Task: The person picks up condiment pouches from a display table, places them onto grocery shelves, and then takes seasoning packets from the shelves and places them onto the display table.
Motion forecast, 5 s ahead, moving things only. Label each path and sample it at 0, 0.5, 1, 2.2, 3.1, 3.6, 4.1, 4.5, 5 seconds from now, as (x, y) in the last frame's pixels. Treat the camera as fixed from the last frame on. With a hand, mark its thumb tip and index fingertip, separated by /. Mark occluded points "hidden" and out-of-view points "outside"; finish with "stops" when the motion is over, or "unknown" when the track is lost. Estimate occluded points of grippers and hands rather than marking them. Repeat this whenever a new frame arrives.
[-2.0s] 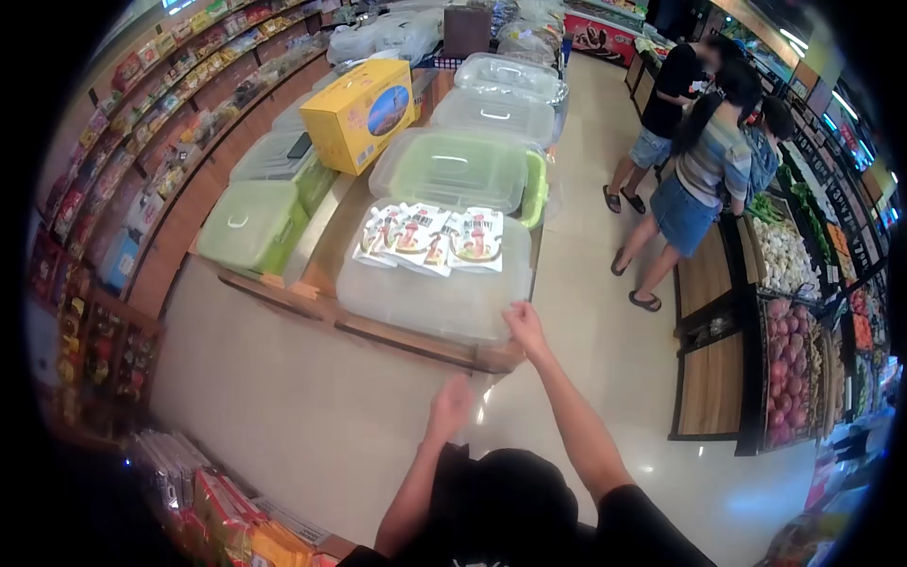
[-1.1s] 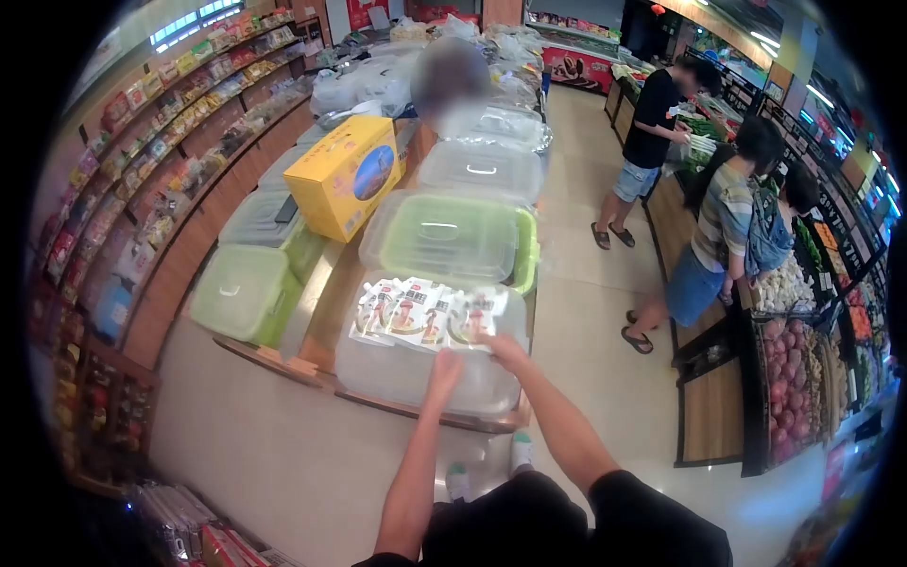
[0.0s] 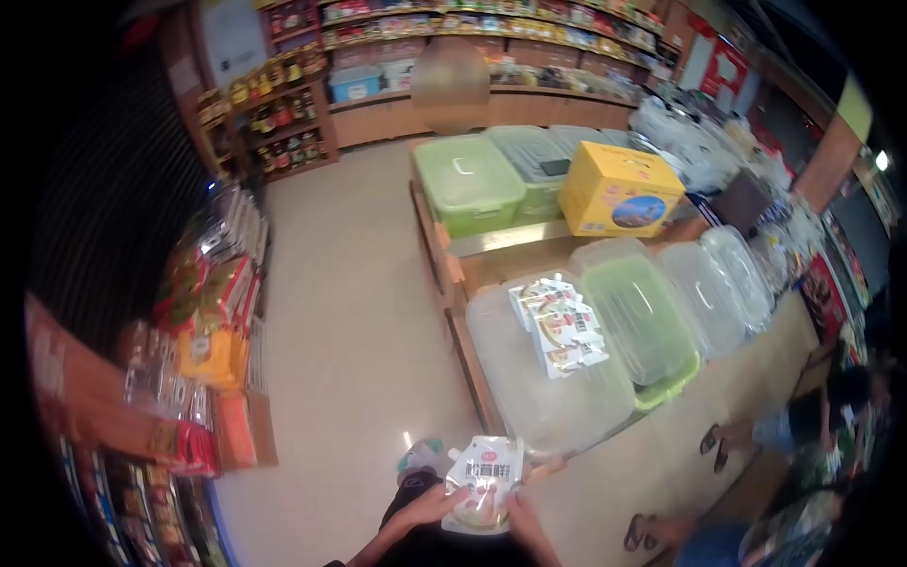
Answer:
white spouted seasoning pouch: (483, 486) (506, 529) (388, 538) outside hidden hidden hidden hidden hidden
left hand: (465, 492)/(467, 497) outside outside unknown
right hand: (505, 494)/(494, 495) (505, 557)/(500, 540) (393, 560)/(376, 547) outside unknown

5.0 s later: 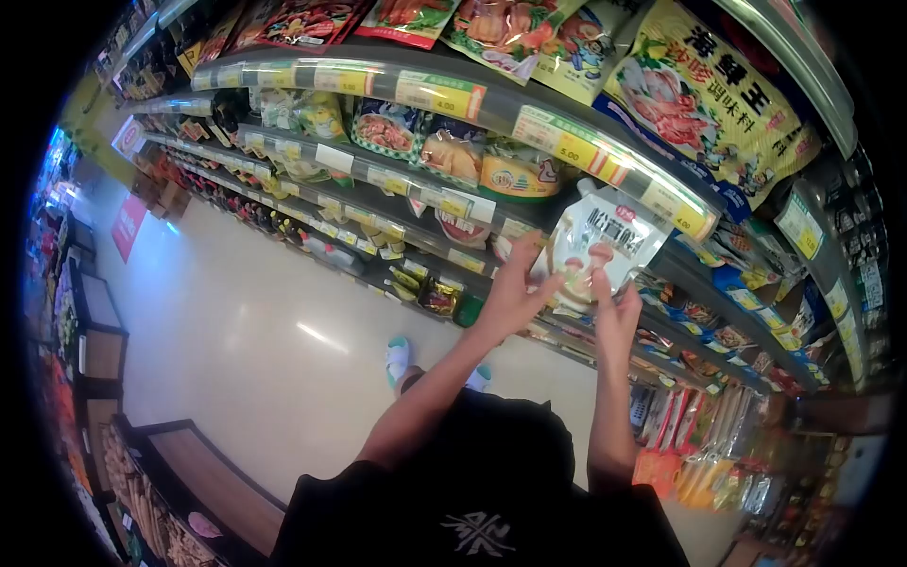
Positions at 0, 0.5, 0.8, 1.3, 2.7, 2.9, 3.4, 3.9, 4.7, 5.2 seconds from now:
white spouted seasoning pouch: (601, 245) (607, 205) hidden hidden hidden hidden hidden hidden hidden hidden
left hand: (561, 280)/(543, 237) (587, 231)/(599, 199) (588, 227)/(599, 192) (586, 225)/(594, 193) (396, 430)/(395, 428) (370, 425)/(367, 434) (413, 455)/(420, 460) (505, 548)/(505, 543) outside outside
right hand: (601, 271)/(603, 262) (623, 205)/(623, 204) (631, 169)/(640, 166) (621, 172)/(629, 167) (437, 438)/(450, 421) (433, 469)/(448, 456) (438, 518)/(460, 508) (500, 554)/(524, 546) outside outside

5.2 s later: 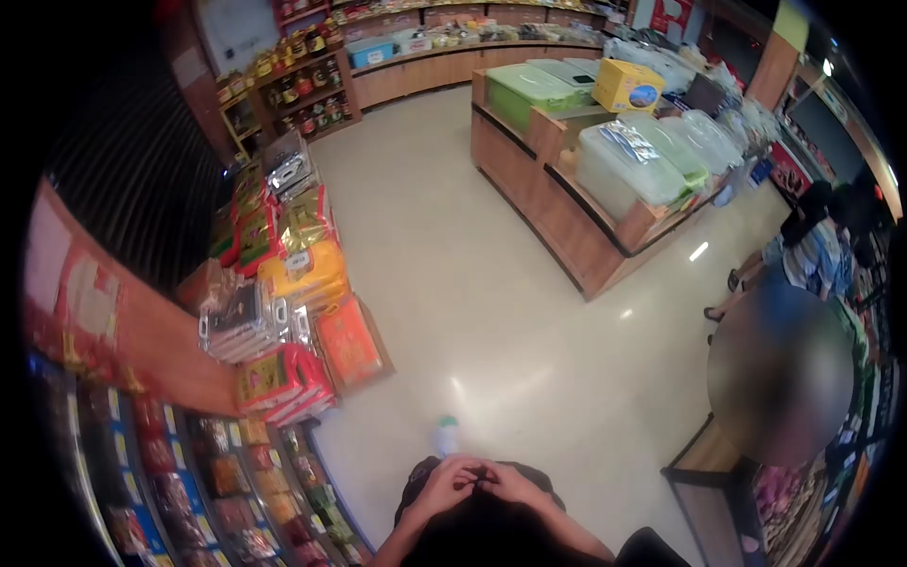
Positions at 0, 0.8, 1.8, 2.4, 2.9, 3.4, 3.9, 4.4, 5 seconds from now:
white spouted seasoning pouch: (636, 142) (636, 142) (636, 142) (636, 142) (636, 142) (636, 142) (639, 139) (644, 133) (606, 129)
left hand: (471, 486)/(476, 467) (473, 437)/(477, 422) (582, 326)/(589, 322) (570, 240)/(577, 240) (577, 209)/(579, 206) (621, 132)/(617, 128) (630, 140)/(623, 137) (623, 130)/(621, 129) (600, 119)/(602, 126)
right hand: (480, 485)/(476, 463) (477, 441)/(479, 432) (592, 343)/(590, 346) (612, 272)/(614, 278) (616, 225)/(616, 221) (632, 150)/(636, 152) (633, 141)/(641, 150) (641, 127)/(644, 136) (598, 121)/(603, 127)

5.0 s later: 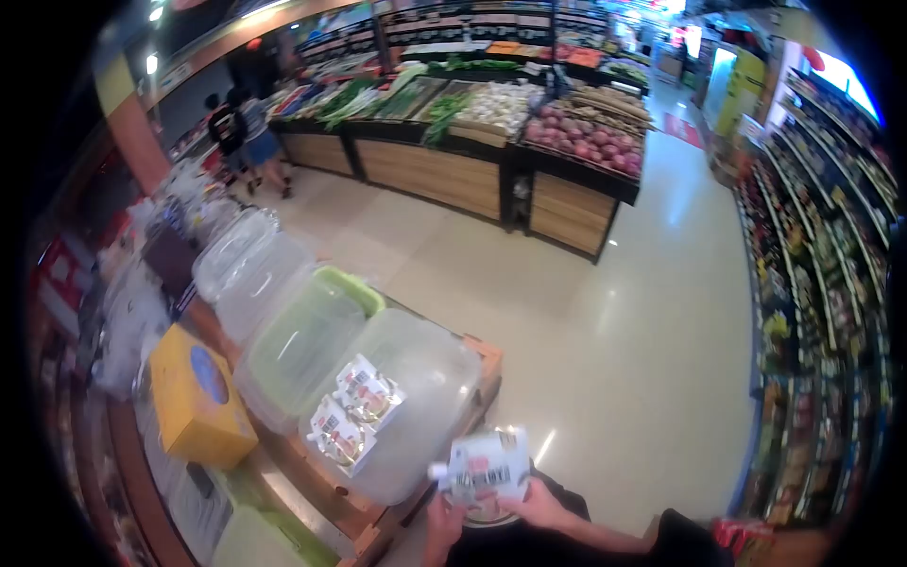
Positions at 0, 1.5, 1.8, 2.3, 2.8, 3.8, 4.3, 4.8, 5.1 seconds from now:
white spouted seasoning pouch: (488, 478) (729, 461) (747, 439) (758, 382) (765, 353) (800, 314) (812, 323) (804, 328) (815, 318)
left hand: (459, 497)/(461, 486) (728, 462)/(715, 468) (756, 435)/(746, 437) (741, 394)/(737, 404) (772, 334)/(764, 336) (796, 301)/(789, 308) (812, 313)/(802, 320) (807, 322)/(803, 327) (812, 312)/(808, 316)
right hand: (497, 499)/(491, 484) (739, 464)/(721, 464) (745, 452)/(733, 450) (786, 387)/(783, 395) (750, 367)/(743, 367) (798, 318)/(796, 317) (811, 327)/(806, 327) (807, 331)/(805, 331) (819, 312)/(817, 313)

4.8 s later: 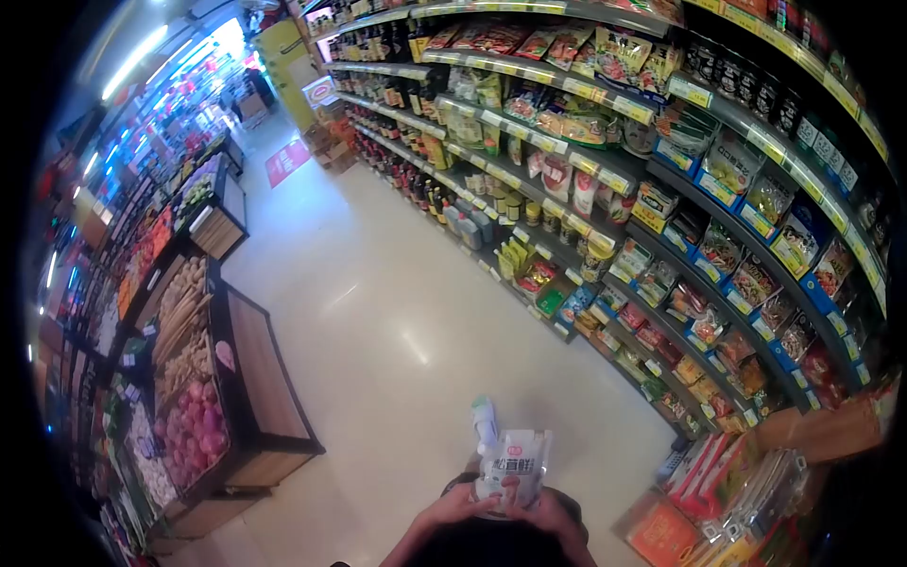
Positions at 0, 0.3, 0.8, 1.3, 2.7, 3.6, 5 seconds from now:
white spouted seasoning pouch: (510, 472) (517, 416) (483, 351) (494, 317) hidden hidden hidden
left hand: (495, 501)/(500, 493) (498, 443)/(500, 437) (456, 376)/(460, 374) (469, 339)/(471, 338) (610, 148)/(606, 131) (595, 158)/(595, 150) (543, 325)/(535, 313)
right hand: (510, 510)/(512, 489) (509, 447)/(511, 430) (462, 382)/(478, 367) (478, 341)/(490, 330) (622, 138)/(630, 133) (619, 146)/(634, 143) (556, 321)/(543, 303)

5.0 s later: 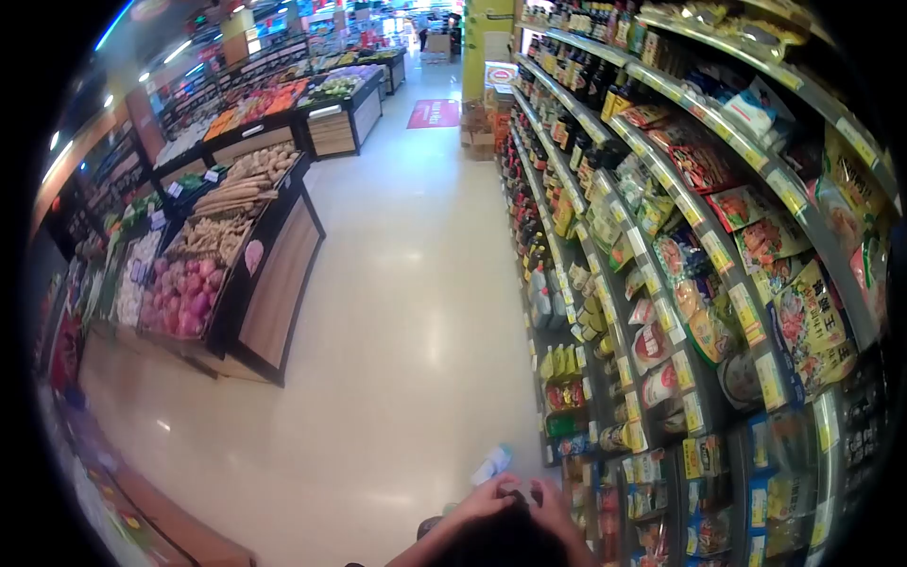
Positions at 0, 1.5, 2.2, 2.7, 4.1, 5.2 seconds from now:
left hand: (516, 499)/(520, 483) (407, 556)/(398, 551) outside outside outside unknown
right hand: (530, 502)/(534, 479) (416, 475)/(406, 467) outside outside outside outside

